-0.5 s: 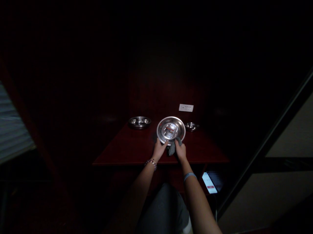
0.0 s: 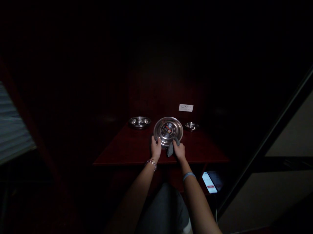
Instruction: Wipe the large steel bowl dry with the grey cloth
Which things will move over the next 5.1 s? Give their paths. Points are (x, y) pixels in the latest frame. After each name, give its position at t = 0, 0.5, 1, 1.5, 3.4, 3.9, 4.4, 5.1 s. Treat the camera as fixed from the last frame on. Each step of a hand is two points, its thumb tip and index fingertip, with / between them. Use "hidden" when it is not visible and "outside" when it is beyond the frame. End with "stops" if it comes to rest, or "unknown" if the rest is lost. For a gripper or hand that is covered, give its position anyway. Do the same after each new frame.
left hand: (160, 138)/(159, 135) (167, 142)/(161, 135) (160, 137)/(158, 133) (169, 143)/(164, 137) (164, 140)/(158, 133) (160, 137)/(158, 134) stops

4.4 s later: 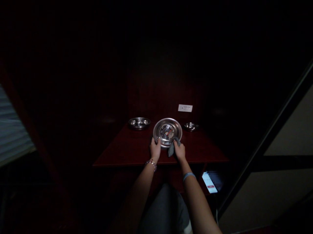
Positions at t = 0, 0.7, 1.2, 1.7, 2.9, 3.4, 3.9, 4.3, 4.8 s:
left hand: (161, 138)/(159, 136) (159, 139)/(153, 133) (158, 139)/(156, 136) stops

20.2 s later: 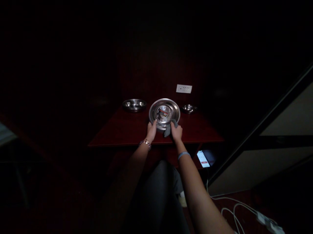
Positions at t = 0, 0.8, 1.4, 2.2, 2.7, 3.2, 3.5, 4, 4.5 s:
left hand: (157, 120)/(158, 119) (163, 123)/(157, 117) (159, 123)/(157, 120) stops

